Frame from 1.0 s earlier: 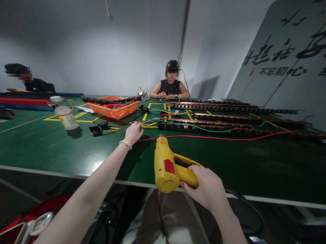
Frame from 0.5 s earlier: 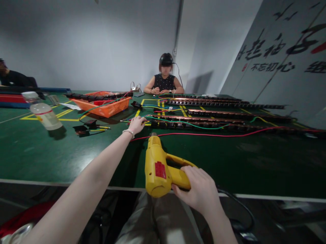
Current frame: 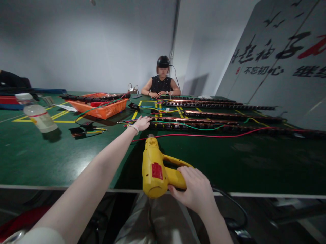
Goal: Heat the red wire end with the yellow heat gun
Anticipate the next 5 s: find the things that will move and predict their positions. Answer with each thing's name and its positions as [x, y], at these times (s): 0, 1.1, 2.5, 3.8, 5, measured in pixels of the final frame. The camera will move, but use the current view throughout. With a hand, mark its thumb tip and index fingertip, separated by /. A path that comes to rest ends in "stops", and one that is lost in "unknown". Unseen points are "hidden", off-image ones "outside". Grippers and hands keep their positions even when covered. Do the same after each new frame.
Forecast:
yellow heat gun: [156, 169] [155, 172] [168, 166] [137, 171] [145, 167]
long red and green wires: [196, 136] [197, 136] [189, 138] [183, 139] [178, 138]
left hand: [148, 123]/[152, 119] [149, 135]/[146, 135] [124, 137]/[121, 146] [121, 135]/[115, 145] [124, 139]/[122, 139]
right hand: [172, 182]/[177, 174] [171, 182]/[176, 174] [163, 186]/[169, 154] [126, 202]/[140, 157] [137, 187]/[151, 154]

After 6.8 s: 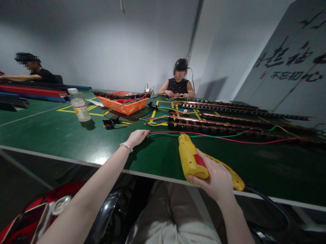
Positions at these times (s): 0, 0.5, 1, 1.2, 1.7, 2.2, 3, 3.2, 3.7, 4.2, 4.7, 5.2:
yellow heat gun: [195, 160] [170, 160] [154, 161] [155, 162] [170, 160] [194, 160] [184, 160] [172, 160] [155, 163] [155, 163] [167, 162] [193, 161]
right hand: [189, 172]/[198, 150] [161, 176]/[175, 149] [141, 187]/[158, 151] [143, 187]/[159, 151] [161, 179]/[174, 149] [191, 172]/[197, 149] [209, 164]/[208, 168] [196, 163]/[195, 167] [179, 164]/[177, 167] [180, 165]/[177, 167] [195, 164]/[190, 165] [222, 168]/[216, 168]

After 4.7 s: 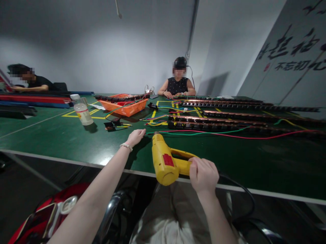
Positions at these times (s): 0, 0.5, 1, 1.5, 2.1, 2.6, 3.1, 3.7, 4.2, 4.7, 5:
yellow heat gun: [167, 161] [192, 159] [192, 159] [177, 158] [155, 158] [158, 158] [187, 160] [184, 158] [156, 159] stops
right hand: [194, 162]/[189, 163] [222, 165]/[217, 165] [221, 164]/[216, 165] [202, 161]/[201, 165] [176, 163]/[176, 161] [180, 161]/[181, 163] [213, 161]/[212, 163] [208, 161]/[208, 165] [178, 160]/[177, 163] [175, 171]/[171, 159] [165, 176]/[166, 158]

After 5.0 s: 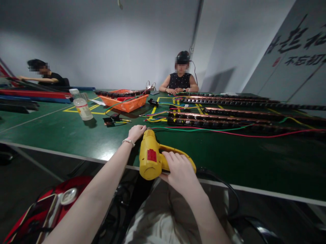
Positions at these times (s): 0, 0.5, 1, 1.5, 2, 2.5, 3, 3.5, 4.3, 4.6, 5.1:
yellow heat gun: [152, 156] [166, 155] [188, 155] [178, 155] [150, 155] [147, 156] [149, 156] [178, 152] [174, 156] [154, 156] [153, 156]
right hand: [161, 171]/[163, 154] [178, 163]/[179, 158] [199, 167]/[200, 159] [188, 168]/[191, 161] [162, 165]/[164, 158] [161, 166]/[162, 159] [162, 165]/[164, 158] [187, 161]/[189, 156] [184, 165]/[187, 160] [167, 164]/[168, 158] [166, 164]/[166, 158]

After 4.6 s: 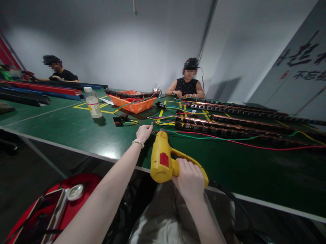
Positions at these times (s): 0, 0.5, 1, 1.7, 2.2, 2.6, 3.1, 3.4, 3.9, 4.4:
yellow heat gun: [164, 159] [162, 159] [190, 161] [188, 160] [161, 160] [160, 160] [178, 160] [193, 161] [192, 160] [164, 157]
right hand: [177, 169]/[178, 163] [176, 168]/[176, 162] [198, 173]/[202, 165] [187, 177]/[199, 164] [157, 180]/[172, 160] [157, 182]/[173, 161] [177, 179]/[188, 161] [192, 178]/[205, 163] [189, 177]/[203, 164] [160, 176]/[176, 159]

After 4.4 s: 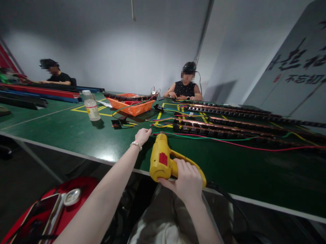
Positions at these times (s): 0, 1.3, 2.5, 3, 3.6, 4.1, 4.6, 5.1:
yellow heat gun: [162, 159] [170, 162] hidden [170, 163] [167, 169] [164, 162] [178, 154] [173, 152]
right hand: [158, 178]/[174, 161] [168, 182]/[182, 163] unknown

